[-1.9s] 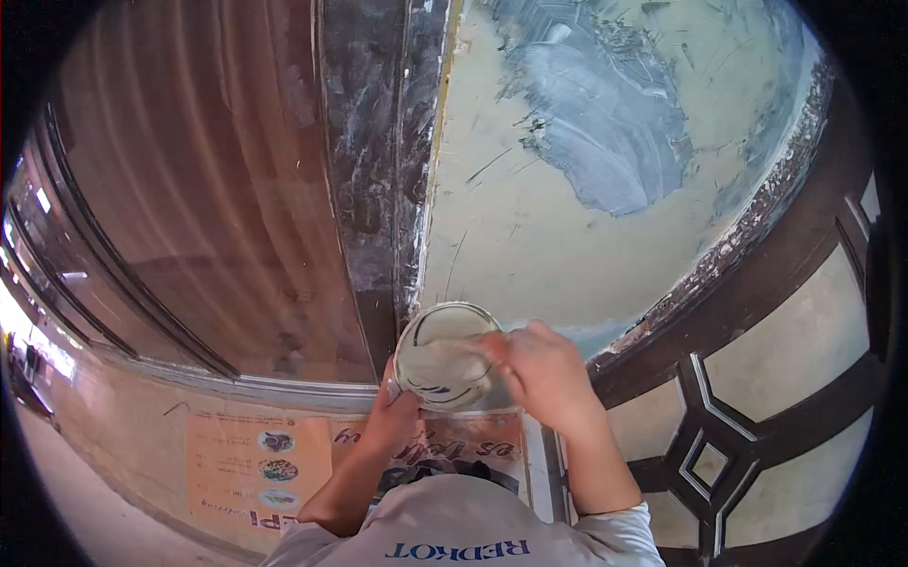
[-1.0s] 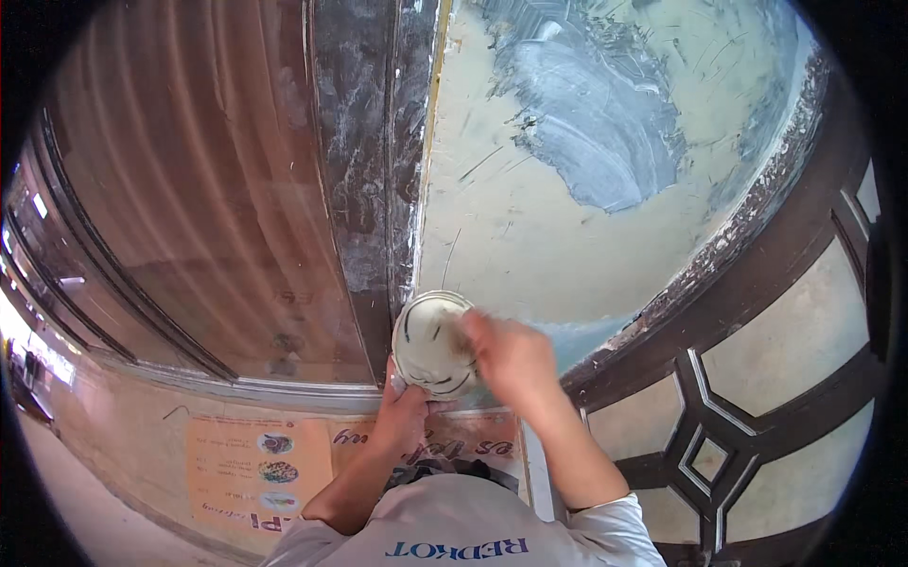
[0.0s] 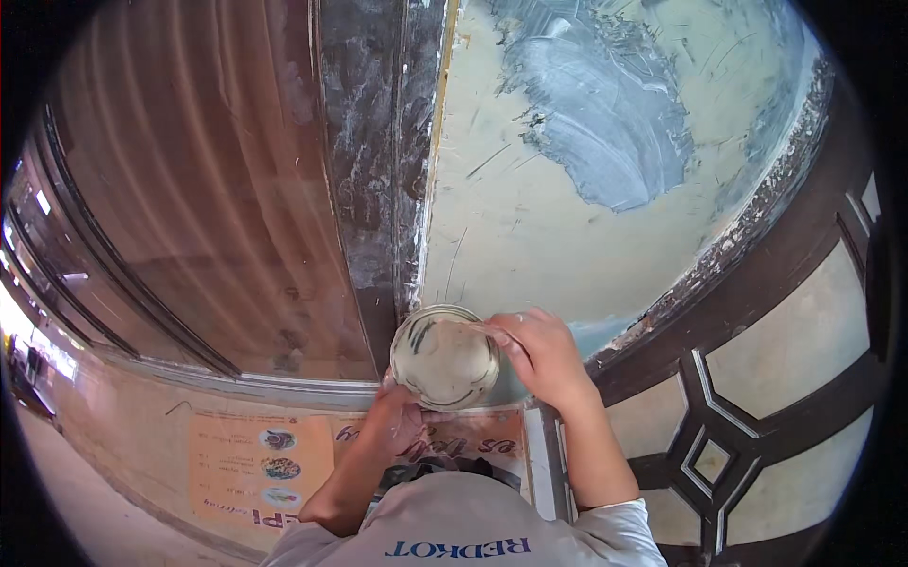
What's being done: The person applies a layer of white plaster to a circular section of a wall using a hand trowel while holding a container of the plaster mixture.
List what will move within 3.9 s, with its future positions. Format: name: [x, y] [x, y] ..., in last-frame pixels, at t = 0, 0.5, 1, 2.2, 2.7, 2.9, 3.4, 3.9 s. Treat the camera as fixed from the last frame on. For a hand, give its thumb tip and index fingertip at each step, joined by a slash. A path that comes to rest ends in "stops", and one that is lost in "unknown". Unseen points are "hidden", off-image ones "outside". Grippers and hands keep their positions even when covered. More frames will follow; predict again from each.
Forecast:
round container of white plaster: [444, 357] [426, 350] [424, 357] [430, 358] [426, 360] [430, 363] [441, 357] [481, 335]
plaster-stained red hand trowel: [482, 329] [474, 336] [528, 324] [531, 352] [492, 369] [509, 355] [523, 366] [574, 341]
left hand: [418, 394]/[420, 354] [400, 385]/[409, 348] [393, 398]/[405, 363] [413, 411]/[404, 362] [413, 414]/[401, 363] [412, 415]/[406, 367] [427, 404]/[422, 361] [469, 384]/[456, 338]
right hand: [506, 341]/[492, 324] [504, 370]/[481, 348] [549, 341]/[543, 322] [552, 331]/[551, 297] [510, 348]/[506, 317] [518, 347]/[519, 311] [541, 379]/[549, 360] [583, 347]/[595, 332]

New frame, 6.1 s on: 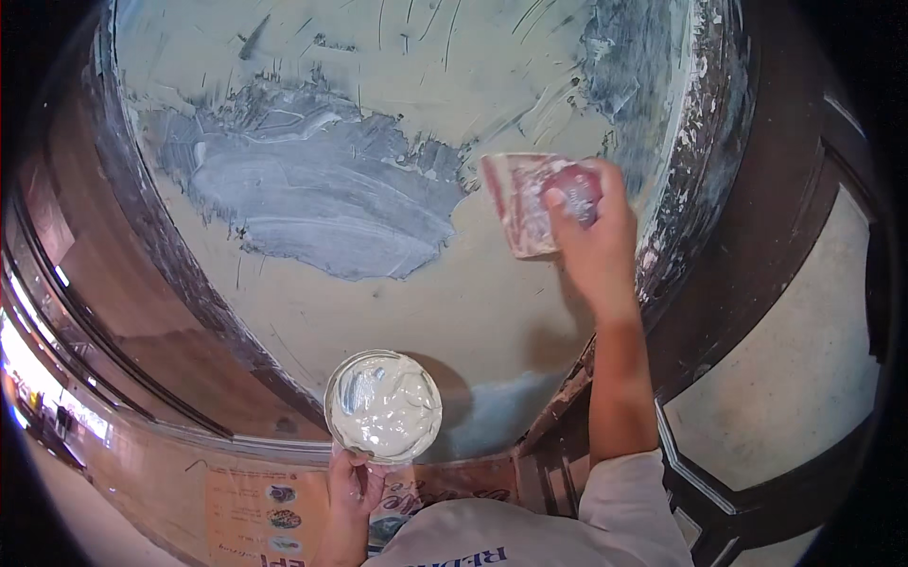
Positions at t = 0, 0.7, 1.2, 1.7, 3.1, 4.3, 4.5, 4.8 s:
round container of white plaster: [383, 407] [341, 398] [349, 399] [364, 402] [357, 396] [308, 399] [312, 395] [321, 394]
plaster-stained red hand trowel: [539, 203] [525, 198] [538, 184] [649, 176] [435, 387] [508, 272] [439, 296] [477, 290]
left hand: [358, 453]/[361, 412] [310, 447]/[319, 396] [315, 443]/[323, 394] [331, 445]/[337, 397] [353, 450]/[344, 408] [287, 449]/[297, 402] [288, 446]/[299, 398] [297, 443]/[308, 398]
right hand: [559, 196]/[583, 170] [552, 174]/[589, 161] [571, 163]/[607, 158] [651, 170]/[671, 173] [453, 388]/[450, 347] [508, 270]/[543, 251] [463, 290]/[488, 264] [498, 281]/[529, 258]

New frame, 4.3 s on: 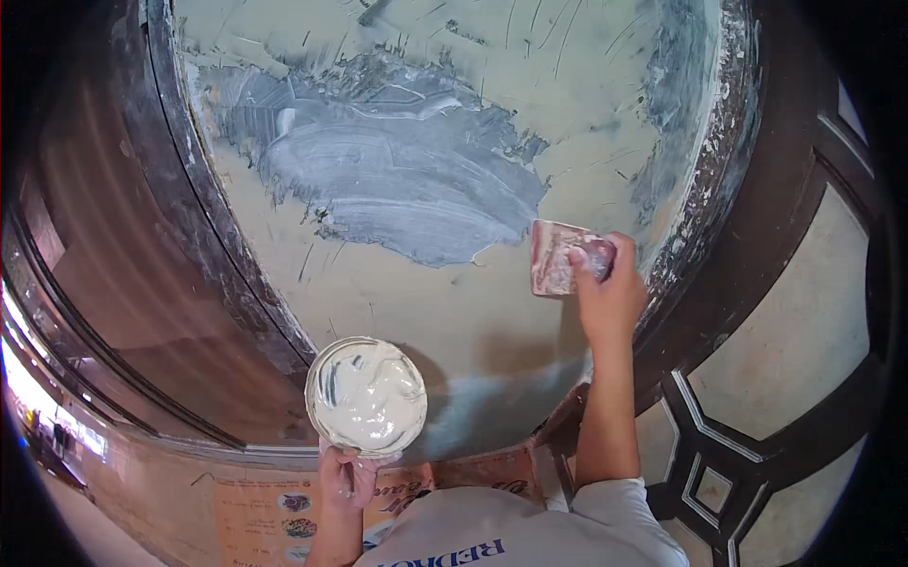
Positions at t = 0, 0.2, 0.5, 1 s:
round container of white plaster: [366, 397] [369, 392] [378, 391] [395, 388]
plaster-stained red hand trowel: [567, 258] [508, 282] [542, 276] [499, 282]
left hand: [349, 452]/[352, 401] [351, 448]/[353, 397] [358, 444]/[361, 396] [372, 441]/[377, 394]
right hand: [570, 256]/[597, 240] [531, 275]/[552, 251] [562, 266]/[587, 245] [533, 269]/[555, 242]

